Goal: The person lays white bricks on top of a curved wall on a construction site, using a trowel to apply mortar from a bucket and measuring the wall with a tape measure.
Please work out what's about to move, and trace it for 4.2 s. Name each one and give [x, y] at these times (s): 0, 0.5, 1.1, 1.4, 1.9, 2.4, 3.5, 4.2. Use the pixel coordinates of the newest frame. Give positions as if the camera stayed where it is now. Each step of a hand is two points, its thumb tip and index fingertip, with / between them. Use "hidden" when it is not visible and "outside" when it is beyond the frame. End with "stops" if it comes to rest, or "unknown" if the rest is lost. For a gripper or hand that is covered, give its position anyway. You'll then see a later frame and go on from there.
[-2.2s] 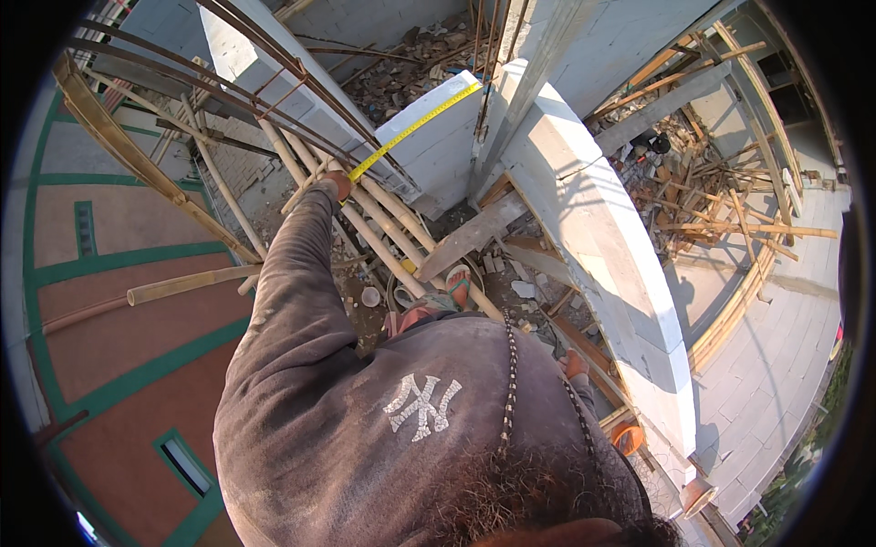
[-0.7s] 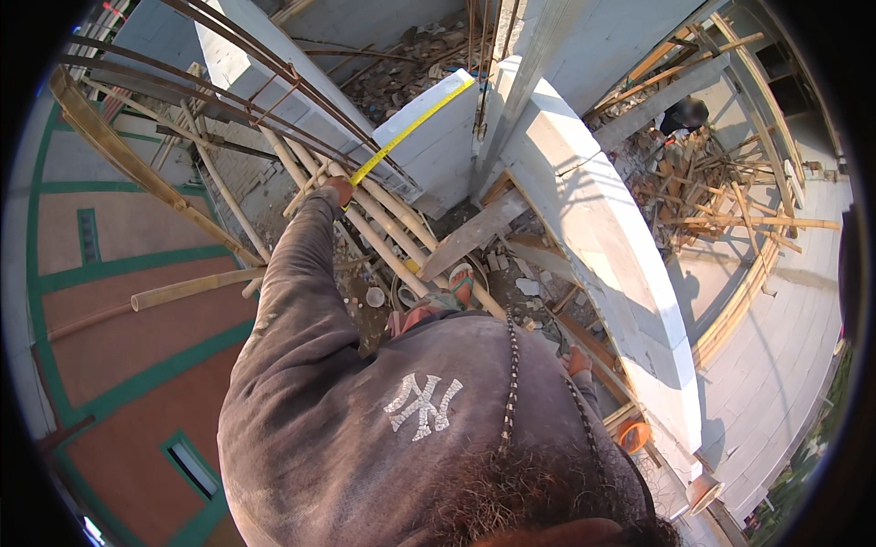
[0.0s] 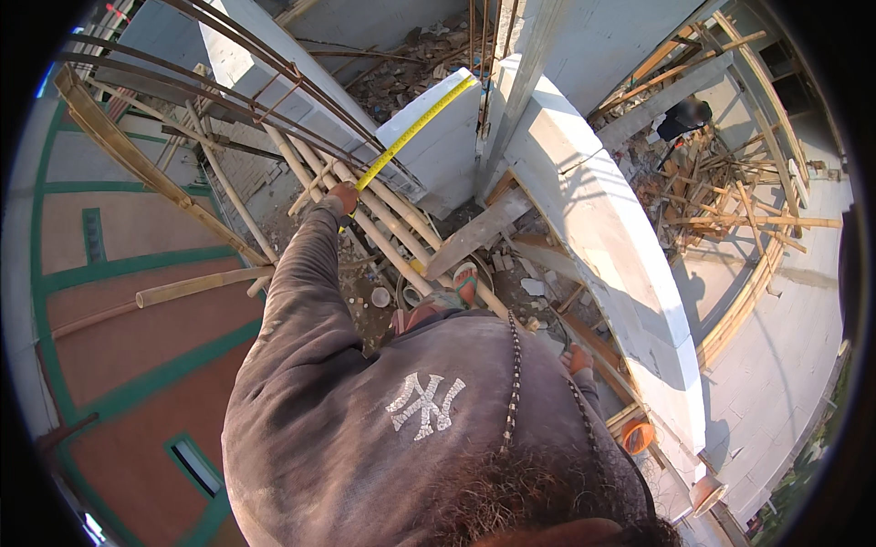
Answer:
yellow and black tape measure: [356, 193] [409, 273] [513, 292] [601, 246] [640, 239] [634, 233] hidden [614, 207]
left hand: [349, 202]/[354, 198] [417, 255]/[421, 257] [535, 277]/[542, 284] [606, 279]/[620, 243] [633, 256]/[661, 242] [632, 256]/[659, 241] [647, 289]/[683, 260] [521, 426]/[517, 413]
right hand: [573, 341]/[571, 342] [571, 342]/[567, 344] [567, 377]/[563, 377] [553, 411]/[552, 408] [538, 428]/[538, 426] [556, 430]/[556, 428] [555, 433]/[552, 431] [588, 420]/[586, 421]

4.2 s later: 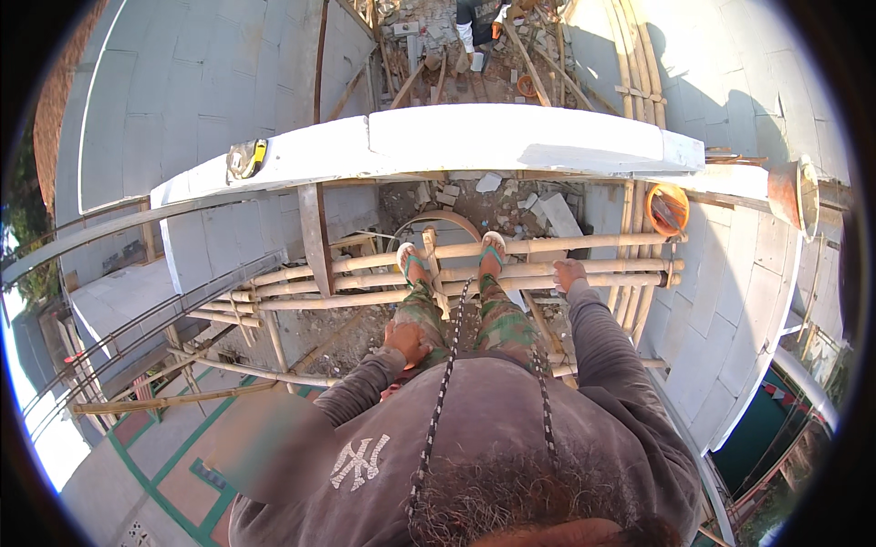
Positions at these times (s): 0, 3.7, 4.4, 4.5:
small white brick: hidden [519, 208] [538, 241] [536, 236]
left hand: [429, 349]/[419, 340] [328, 141]/[320, 126] [512, 225]/[500, 217] [529, 221]/[521, 207]
right hand: [551, 264]/[554, 265] [520, 210]/[521, 210] [540, 285]/[574, 251] [543, 281]/[582, 246]

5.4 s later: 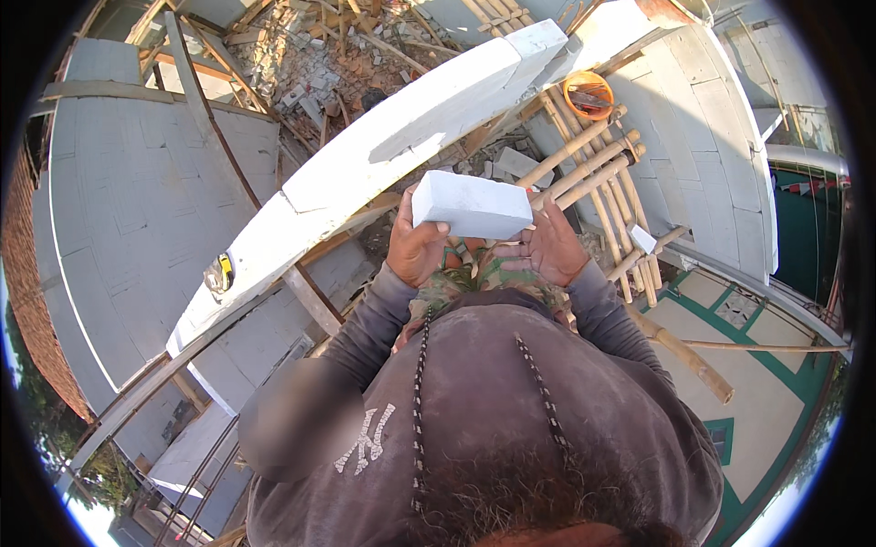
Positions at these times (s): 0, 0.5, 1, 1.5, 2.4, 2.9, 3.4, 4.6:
small white brick: [471, 206] [578, 188] [625, 132] [686, 126] [741, 95] [735, 95] [751, 85] [751, 85]
left hand: [442, 228]/[434, 181] [538, 210]/[534, 163] [604, 130]/[600, 147] [671, 141]/[657, 127] [680, 8]/[677, 4] outside [690, 6]/outside [654, 5]/[654, 9]
right hand: [538, 203]/[506, 211] [602, 195]/[593, 171] [652, 150]/[637, 151] [695, 166]/[677, 149] [738, 114]/[750, 109] [735, 113]/[745, 103] [727, 95]/[733, 88] [703, 13]/[704, 18]

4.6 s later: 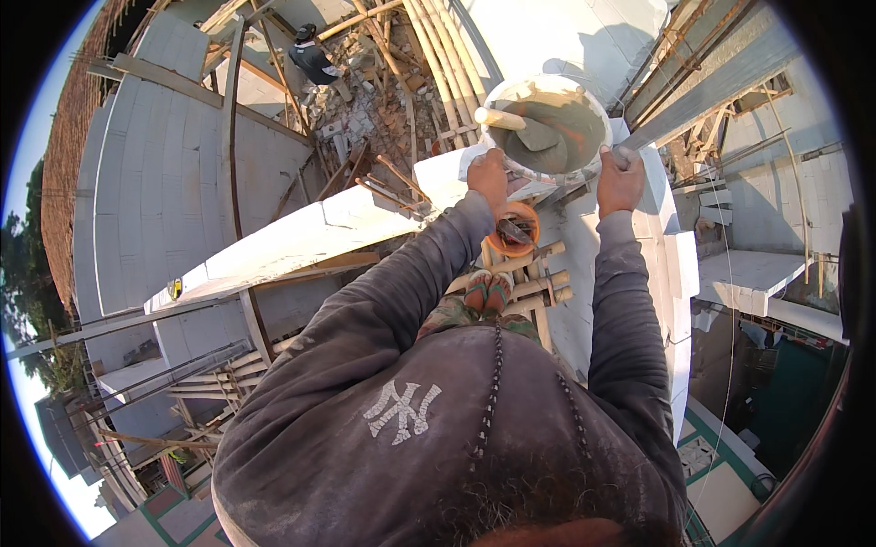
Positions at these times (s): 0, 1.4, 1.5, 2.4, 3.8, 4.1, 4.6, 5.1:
mortar-coated bucket: [545, 130] [490, 216] [463, 225] [364, 348] [372, 387] [367, 386] stops
left hand: [500, 150]/[508, 154] [425, 212]/[436, 205] [400, 235]/[411, 223] [374, 378]/[376, 375] [383, 408]/[387, 405] [379, 406]/[380, 397] stops
right hand: [605, 146]/[616, 152] [546, 183]/[532, 173] [510, 180]/[498, 173] [538, 163]/[555, 135] [343, 198]/[336, 190] [344, 185]/[334, 183] stops

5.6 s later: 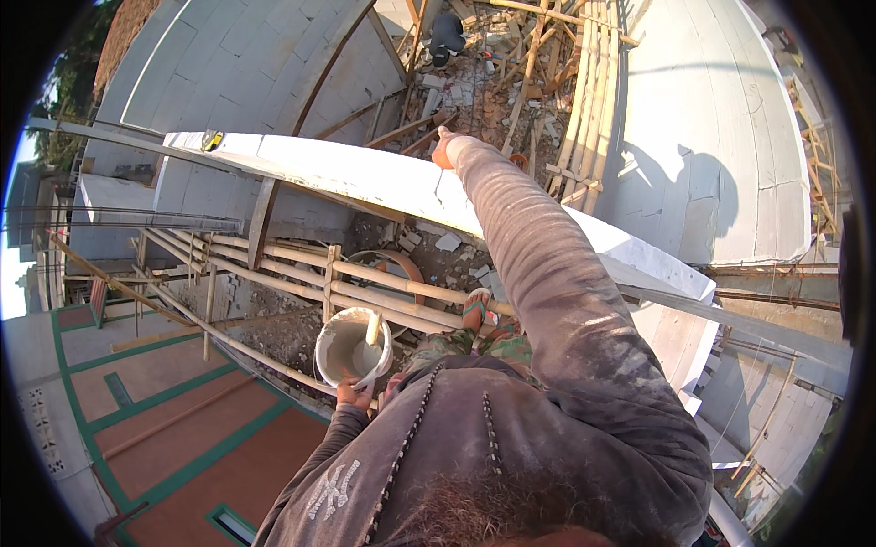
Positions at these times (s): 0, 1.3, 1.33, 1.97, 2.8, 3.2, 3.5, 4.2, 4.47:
mortar-coated bucket: [353, 349] [359, 340] [358, 339] [353, 298] [455, 215] [639, 294] [647, 318] [662, 322] [681, 324]
wooden-handled trowel: [370, 342] [370, 342] [370, 342] [370, 342] [370, 342] [370, 342] [642, 349] [663, 369] [665, 348]
left hand: [354, 377]/[361, 372] [357, 368]/[363, 363] [356, 368]/[363, 362] [344, 335]/[351, 324] [399, 288]/[411, 253] [592, 314]/[595, 274] [606, 337]/[616, 295] [615, 330]/[639, 296] [630, 331]/[656, 298]
right hand: [464, 165]/[452, 154] [441, 258]/[433, 230] [451, 273]/[442, 249] [567, 390]/[575, 395] [586, 370]/[590, 380] [691, 362]/[687, 362] [635, 361]/[649, 351] [635, 377]/[661, 366] [628, 355]/[654, 339]

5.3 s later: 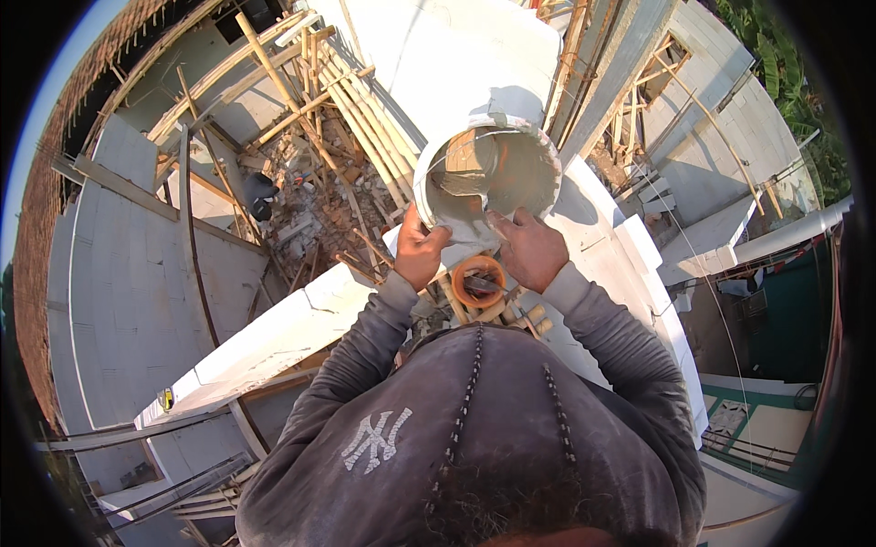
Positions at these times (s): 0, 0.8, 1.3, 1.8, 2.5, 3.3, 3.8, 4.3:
mortar-coated bucket: [487, 175] [484, 184] [474, 187] [477, 200] [476, 204] [483, 206] [530, 229] [560, 277]
wooden-handled trowel: [483, 205] [508, 221] [490, 237] [500, 227] [496, 237] [516, 228] [550, 255] [527, 305]
left hand: [446, 230]/[443, 196] [452, 242]/[430, 191] [454, 251]/[429, 198] [457, 262]/[429, 212] [456, 265]/[429, 215] [462, 260]/[443, 217] [483, 268]/[488, 217] [507, 279]/[539, 242]
right hand: [512, 241]/[499, 210] [523, 243]/[516, 210] [515, 250]/[509, 222] [522, 245]/[518, 221] [518, 255]/[514, 231] [529, 249]/[529, 220] [551, 270]/[554, 253] [539, 316]/[536, 303]

